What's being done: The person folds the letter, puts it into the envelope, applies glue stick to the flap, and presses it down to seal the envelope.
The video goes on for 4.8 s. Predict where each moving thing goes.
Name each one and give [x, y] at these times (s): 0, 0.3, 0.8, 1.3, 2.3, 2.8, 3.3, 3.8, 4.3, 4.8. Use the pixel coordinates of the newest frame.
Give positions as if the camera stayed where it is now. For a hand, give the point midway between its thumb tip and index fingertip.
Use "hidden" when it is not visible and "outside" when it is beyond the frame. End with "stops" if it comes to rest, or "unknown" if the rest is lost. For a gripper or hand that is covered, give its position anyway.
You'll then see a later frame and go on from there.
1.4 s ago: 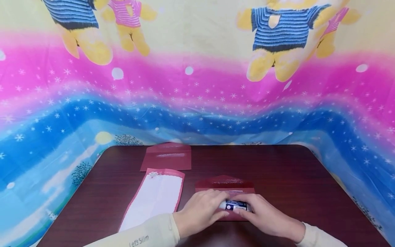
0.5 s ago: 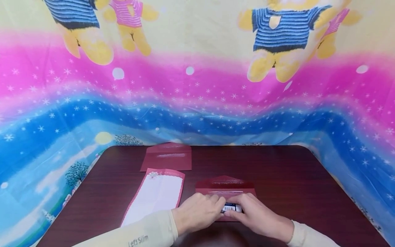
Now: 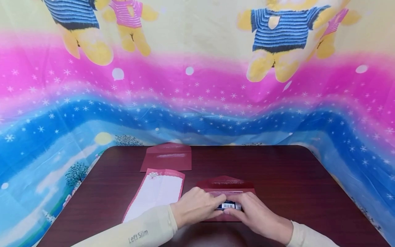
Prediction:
blue and white glue stick: [227, 205] [228, 200] [233, 194] [233, 192] [228, 183] [217, 181] stops
translucent glue stick cap: hidden [214, 198] [202, 188] [190, 192] hidden hidden hidden hidden hidden hidden
left hand: [224, 209] [224, 201] [208, 189] [193, 195] [213, 181] [218, 179] stops
right hand: [223, 210] [225, 203] [232, 195] [233, 194] [229, 186] stops

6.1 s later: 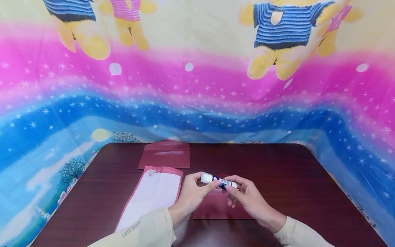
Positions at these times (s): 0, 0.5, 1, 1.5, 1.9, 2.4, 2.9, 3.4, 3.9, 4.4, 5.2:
blue and white glue stick: [218, 181] [231, 175] [231, 177] [228, 182] [220, 185] [215, 186] [212, 187] [217, 187] [225, 187] [236, 187] [245, 186]
left hand: [220, 180] [211, 190] [206, 205] [202, 212] stops
right hand: [226, 184] [239, 175] [238, 174] [230, 182] [221, 185] [216, 185] [212, 187] [216, 188] [224, 189] [236, 188] [245, 186]

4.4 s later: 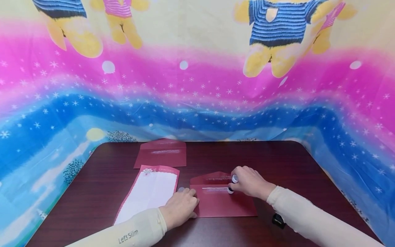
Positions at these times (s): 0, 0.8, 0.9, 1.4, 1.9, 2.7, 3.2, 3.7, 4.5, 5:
blue and white glue stick: [233, 185] [242, 184] [242, 184] [225, 179] [209, 185] [222, 184] [232, 184] [239, 184] [243, 182] [241, 174]
right hand: [232, 186] [242, 184] [242, 182] [225, 179] [209, 185] [222, 186] [232, 185] [238, 185] [244, 182] [243, 175]

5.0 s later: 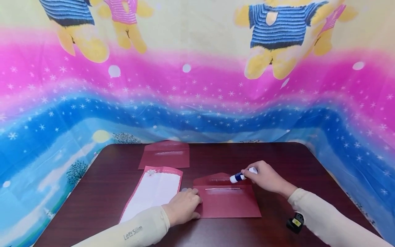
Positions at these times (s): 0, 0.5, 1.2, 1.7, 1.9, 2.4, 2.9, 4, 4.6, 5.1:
blue and white glue stick: [243, 175] [238, 170] [220, 172] [216, 172] [216, 172] [218, 172] [218, 173] [214, 174] [215, 174] [221, 174]
left hand: [201, 212] [209, 202] [218, 172] [216, 169] [216, 169] [217, 169] [217, 170] [213, 171] [214, 173] [198, 184]
right hand: [245, 176] [242, 172] [225, 178] [227, 181] [227, 183] [228, 183] [228, 182] [225, 183] [222, 182] [227, 183]

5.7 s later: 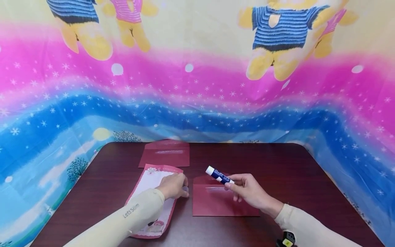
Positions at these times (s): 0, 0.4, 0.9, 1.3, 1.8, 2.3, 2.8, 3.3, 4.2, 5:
blue and white glue stick: [220, 176] [221, 177] [221, 176] [219, 178] [216, 179] [214, 181] [213, 184] stops
translucent glue stick cap: [185, 190] [188, 187] [197, 178] [199, 175] [197, 175] [196, 177] [198, 183] stops
left hand: [189, 192] [193, 189] [200, 179] [202, 176] [201, 176] [200, 179] [201, 186] [202, 189] [202, 190] [202, 185]
right hand: [226, 184] [228, 183] [228, 183] [226, 185] [223, 184] [221, 186] [219, 187] [217, 189] stops

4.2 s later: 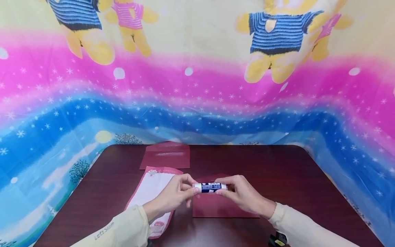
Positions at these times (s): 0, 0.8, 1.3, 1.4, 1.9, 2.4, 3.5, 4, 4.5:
blue and white glue stick: [210, 187] [211, 187] [212, 194] [212, 194] [215, 194] [221, 191] [242, 184] [255, 183] [268, 182]
translucent glue stick cap: [197, 187] [197, 185] [201, 189] [201, 189] [205, 187] [211, 183] [233, 173] [247, 173] [262, 173]
left hand: [201, 191] [202, 186] [205, 190] [205, 190] [207, 185] [204, 184] [200, 184] [198, 186] [198, 188]
right hand: [215, 190] [216, 192] [211, 197] [211, 197] [215, 197] [221, 194] [241, 184] [254, 184] [269, 183]

